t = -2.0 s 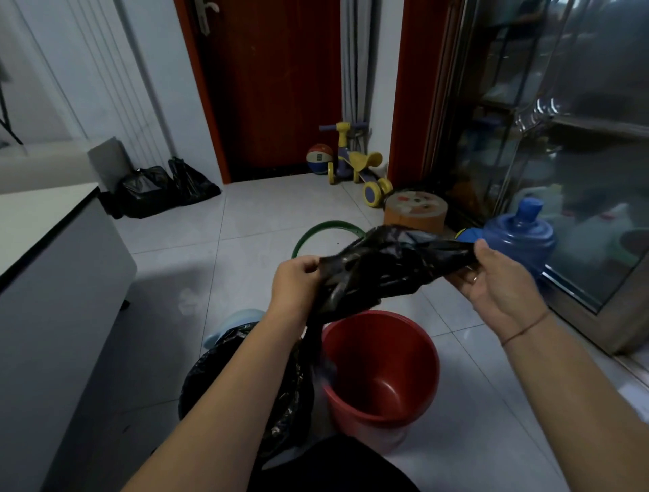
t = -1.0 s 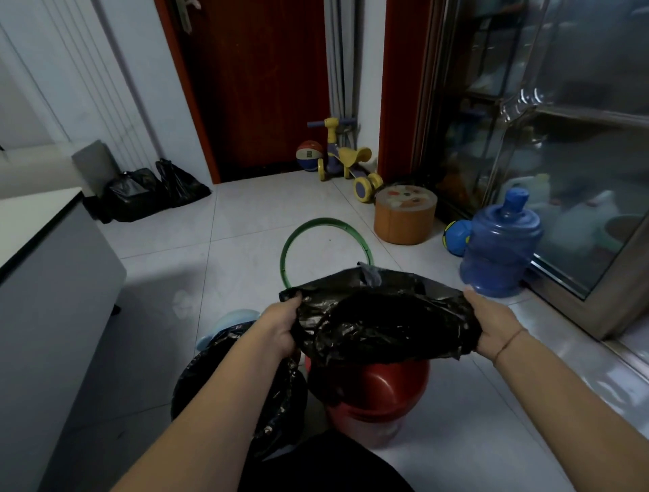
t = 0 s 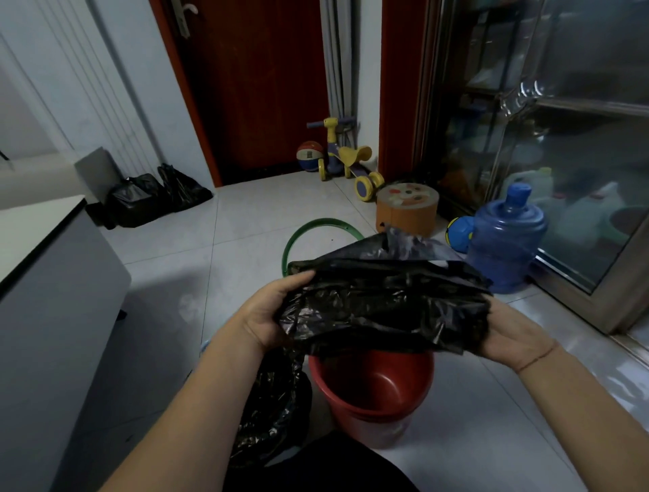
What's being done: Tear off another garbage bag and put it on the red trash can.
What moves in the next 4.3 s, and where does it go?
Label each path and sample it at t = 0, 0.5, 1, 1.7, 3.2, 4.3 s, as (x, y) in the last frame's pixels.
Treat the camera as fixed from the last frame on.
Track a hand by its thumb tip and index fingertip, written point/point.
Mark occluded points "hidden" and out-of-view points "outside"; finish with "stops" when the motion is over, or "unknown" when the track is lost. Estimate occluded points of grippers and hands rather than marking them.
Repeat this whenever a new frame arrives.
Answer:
black garbage bag: (385, 299) (389, 313) (384, 333) (382, 354) (371, 346) (368, 354)
left hand: (314, 276)/(330, 286) (370, 327)/(371, 318) (356, 345)/(316, 284) (334, 383)/(315, 308) (352, 315)/(329, 305) (356, 386)/(336, 377)
right hand: (447, 288)/(423, 289) (420, 304)/(400, 287) (410, 332)/(416, 312) (358, 388)/(358, 349) (384, 302)/(395, 303) (418, 354)/(416, 354)

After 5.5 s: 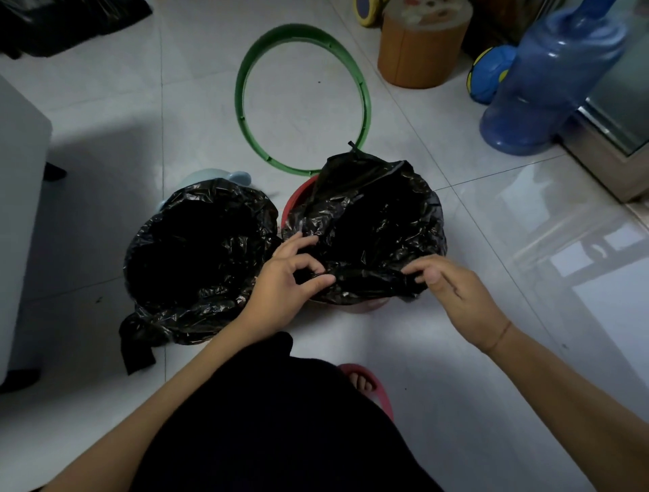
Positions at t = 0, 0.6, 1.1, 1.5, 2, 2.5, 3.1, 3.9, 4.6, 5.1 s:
black garbage bag: (365, 228) (367, 230) (360, 217) (368, 221) (384, 230) (389, 239) (391, 240) (381, 233) (388, 242) (382, 237)
red trash can: (360, 303) (299, 205) (287, 211) (294, 206) (363, 304) (360, 306) (360, 305) (359, 302) (359, 302) (348, 300)
left hand: (333, 276)/(323, 279) (323, 294)/(310, 300) (327, 290)/(311, 290) (334, 286)/(313, 286) (335, 232)/(322, 213) (348, 211)/(335, 177) (346, 189)/(324, 173) (343, 225)/(334, 234) (324, 280)/(315, 289) (302, 232)/(310, 232)
right hand: (426, 262)/(402, 270) (428, 276)/(403, 267) (447, 267)/(430, 248) (411, 247)/(397, 252) (427, 256)/(414, 247) (402, 165)/(400, 171) (426, 152)/(419, 188) (436, 225)/(417, 236) (435, 282)/(412, 295) (435, 286)/(412, 305)

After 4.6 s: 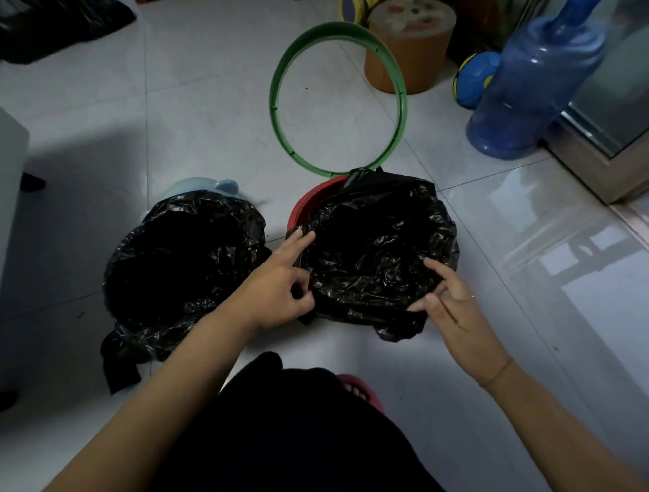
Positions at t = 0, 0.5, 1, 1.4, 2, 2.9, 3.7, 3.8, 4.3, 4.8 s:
black garbage bag: (377, 252) (370, 246) (372, 231) (374, 223) (373, 242) (359, 236) (366, 249) (366, 252) (360, 244) (373, 229)
red trash can: (307, 203) (338, 312) (332, 296) (336, 292) hidden hidden hidden hidden hidden hidden
left hand: (313, 292)/(303, 302) (290, 242)/(298, 242) (299, 178)/(305, 199) (327, 154)/(315, 181) (308, 205)/(316, 193) (401, 245)/(392, 255) (398, 271)/(379, 257) (387, 229)/(379, 252) (351, 178)/(361, 217) (329, 149)/(319, 172)
right hand: (426, 292)/(403, 305) (426, 296)/(404, 316) (442, 267)/(413, 297) (418, 177)/(405, 181) (396, 172)/(395, 187) (345, 177)/(333, 220) (337, 199)/(343, 228) (353, 186)/(342, 223) (345, 224)/(352, 256) (422, 173)/(413, 180)

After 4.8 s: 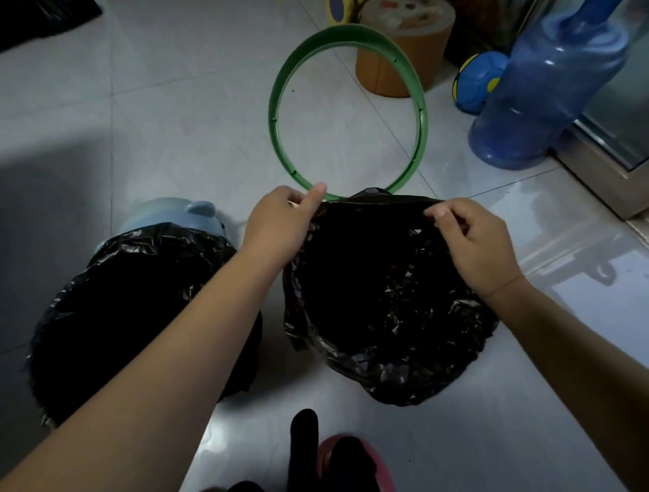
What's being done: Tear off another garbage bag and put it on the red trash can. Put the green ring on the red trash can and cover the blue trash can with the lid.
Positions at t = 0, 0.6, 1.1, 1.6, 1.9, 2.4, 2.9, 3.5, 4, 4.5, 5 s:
black garbage bag: (385, 294) (399, 305) stops
green plastic ring: (348, 114) (360, 113) (391, 140) (398, 309) (377, 275) (353, 251) (342, 262) stops
light blue domed lid with ears: (167, 213) (167, 213) (167, 213) (167, 213) (167, 213) (167, 213) (167, 213) (159, 223) (88, 154) (47, 302) (115, 336)
left hand: (322, 176)/(309, 201) (264, 111)/(288, 144) (252, 134)/(292, 149) (300, 248)/(284, 237) (287, 220)/(276, 209) (282, 202)/(257, 192) (72, 166)/(84, 185) (113, 244)/(107, 253) outside outside outside
right hand: (439, 205)/(426, 212) (458, 111)/(424, 140) (517, 103)/(447, 138) (468, 231)/(441, 235) (439, 203)/(425, 198) (410, 186)/(408, 179) (231, 153)/(253, 120) (198, 211)/(208, 207) (97, 85)/(119, 80) (111, 205)/(125, 205) (173, 261)/(180, 262)

